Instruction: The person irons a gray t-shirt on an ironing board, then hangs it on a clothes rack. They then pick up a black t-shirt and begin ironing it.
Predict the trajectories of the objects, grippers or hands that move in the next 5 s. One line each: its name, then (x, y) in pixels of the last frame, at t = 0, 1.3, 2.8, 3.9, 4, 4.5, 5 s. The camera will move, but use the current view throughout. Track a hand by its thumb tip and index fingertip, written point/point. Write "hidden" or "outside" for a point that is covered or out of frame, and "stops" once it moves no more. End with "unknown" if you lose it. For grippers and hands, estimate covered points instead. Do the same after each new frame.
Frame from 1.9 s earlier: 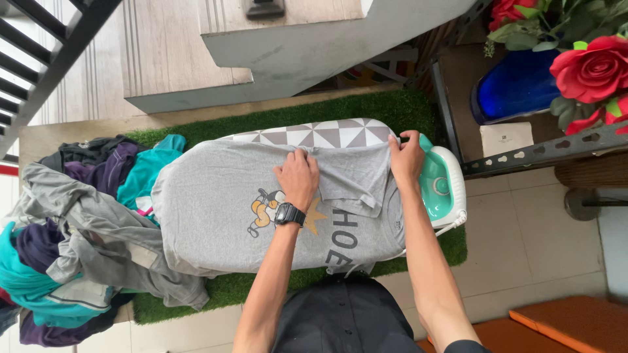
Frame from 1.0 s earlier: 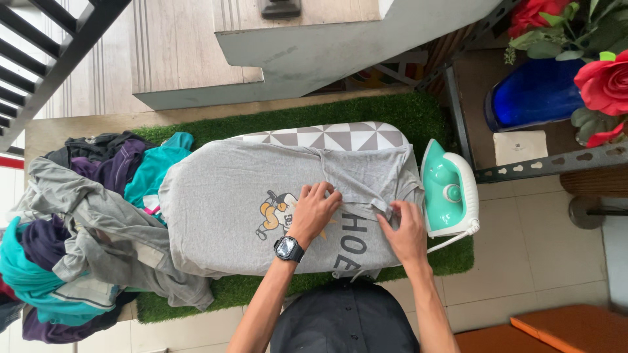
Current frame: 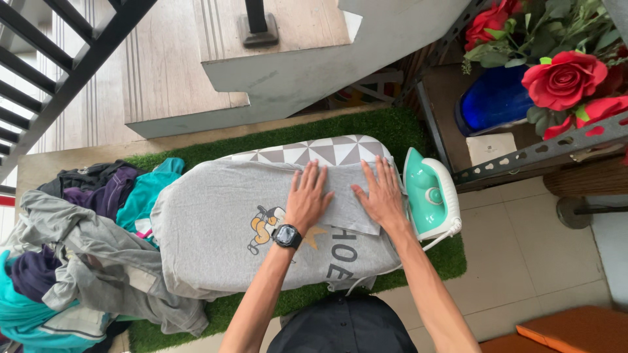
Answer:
teal and white iron: (430, 194) (408, 210) (375, 205) (348, 194) (346, 188) (339, 206) (333, 214)
left hand: (334, 192)/(327, 165) (316, 220)/(313, 193) (314, 221)/(313, 197) (315, 222)/(310, 193) (315, 222)/(307, 191) (313, 219)/(305, 190) (295, 213)/(293, 190)
right hand: (354, 185)/(366, 160) (422, 205)/(418, 204) (385, 187)/(383, 197) (353, 180)/(354, 190) (350, 172)/(351, 183) (343, 195)/(345, 204) (336, 207)/(340, 215)

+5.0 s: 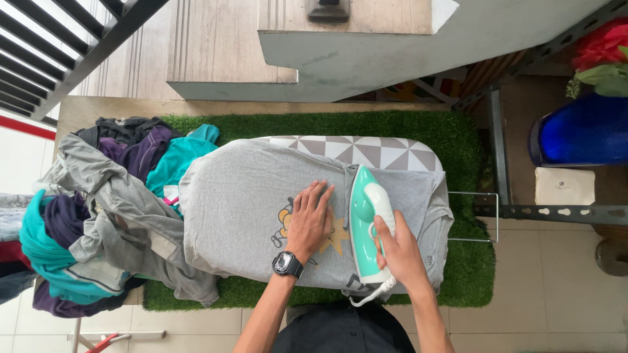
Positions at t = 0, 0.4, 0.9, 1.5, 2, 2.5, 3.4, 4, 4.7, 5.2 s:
teal and white iron: (371, 226) (362, 199) (357, 210) (366, 232) (365, 227) (375, 227) (379, 216) (389, 203) (397, 206) (406, 231)
left hand: (327, 211)/(329, 187) (321, 212)/(326, 185) (315, 206)/(318, 182) (310, 204)/(312, 182) (314, 204)/(318, 184) (338, 207)/(334, 190) (350, 204)/(339, 194) (348, 210)/(351, 184) stops
right hand: (376, 219)/(377, 227) (366, 186)/(366, 197) (358, 199)/(361, 208) (368, 225)/(372, 234) (367, 220)/(369, 229) (379, 218)/(378, 227) (386, 200)/(386, 209) (397, 185)/(395, 192) (409, 187)/(409, 196) (418, 219)/(414, 227)

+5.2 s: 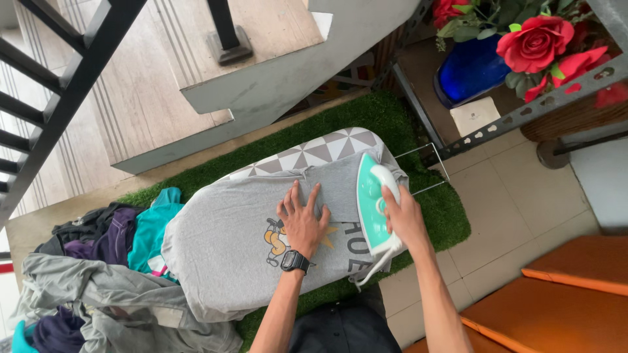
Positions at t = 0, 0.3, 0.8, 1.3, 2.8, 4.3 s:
teal and white iron: (379, 204) (380, 181) (381, 177) (383, 200) (379, 206) (361, 207)
right hand: (383, 189)/(384, 197) (386, 160)/(387, 173) (389, 157)/(387, 170) (394, 180)/(391, 192) (388, 189)/(385, 200) (367, 191)/(367, 202)

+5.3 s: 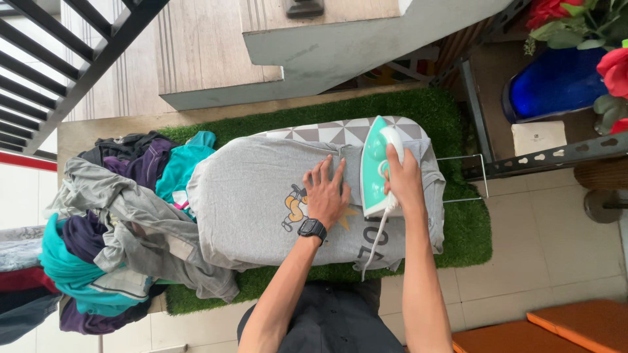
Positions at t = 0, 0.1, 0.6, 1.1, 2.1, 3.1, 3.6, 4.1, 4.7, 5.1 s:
teal and white iron: (380, 167) (380, 162) (374, 198) (372, 189) (372, 212) (403, 248) (494, 209) (467, 185) (472, 178) (472, 178)
left hand: (344, 185)/(342, 160) (344, 185)/(341, 160) (342, 188)/(342, 161) (336, 184)/(335, 158) (327, 180)/(324, 155) (319, 178)/(318, 156) (331, 185)/(328, 166) (336, 235)/(325, 214) (341, 205)/(347, 193) (351, 190)/(348, 186)
right hand: (389, 144)/(388, 160) (388, 139)/(386, 155) (377, 182)/(379, 195) (374, 171)/(377, 183) (372, 200)/(375, 206) (406, 241)/(406, 249) (497, 194)/(498, 201) (473, 178)/(473, 180) (434, 209)/(430, 194) (420, 197)/(420, 191)

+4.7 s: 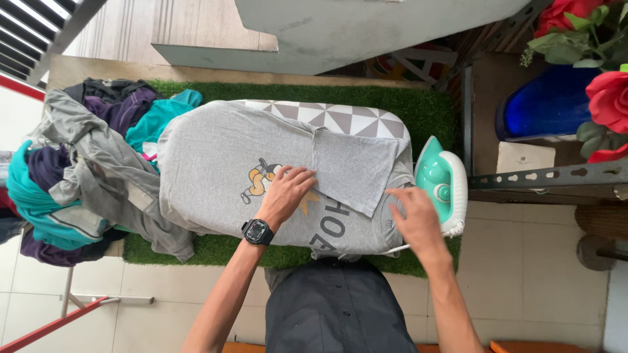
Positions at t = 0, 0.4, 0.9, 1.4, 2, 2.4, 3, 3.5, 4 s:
left hand: (305, 188)/(313, 179) (314, 174)/(312, 170) (329, 141)/(318, 137) (329, 132)/(324, 133) (330, 136)/(321, 132) (326, 137)/(328, 125) (321, 151)/(313, 149) (345, 156)/(352, 136) (347, 162)/(352, 136)
right hand: (390, 207)/(389, 192) (383, 194)/(384, 189) (387, 155)/(394, 160) (393, 143)/(397, 146) (387, 152)/(396, 150) (356, 162)/(370, 134) (352, 164)/(367, 133) (377, 162)/(400, 133) (446, 182)/(446, 186)

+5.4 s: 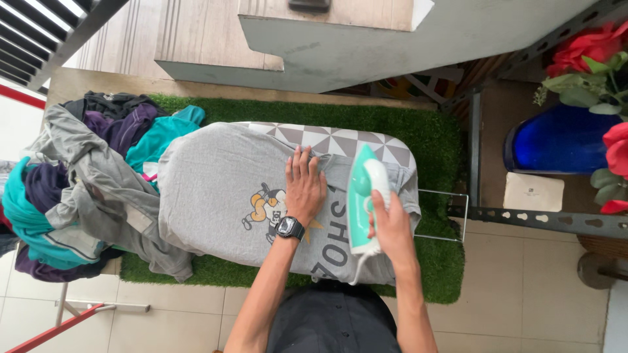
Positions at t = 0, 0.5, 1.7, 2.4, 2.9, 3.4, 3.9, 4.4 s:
teal and white iron: (368, 200) (391, 197) (378, 196) (367, 194) (358, 206) (350, 215) (344, 199) (335, 190)
left hand: (321, 174)/(317, 157) (318, 173)/(315, 158) (317, 172)/(315, 157) (322, 170)/(315, 167) (319, 169)/(314, 165) (317, 169)/(314, 164) (315, 169)/(312, 164) (302, 172)/(301, 156)
right hand: (374, 193)/(370, 201) (408, 186)/(400, 199) (389, 175)/(381, 186) (378, 175)/(372, 187) (366, 192)/(363, 204) (357, 205)/(353, 212) (349, 185)/(347, 197) (341, 173)/(340, 185)

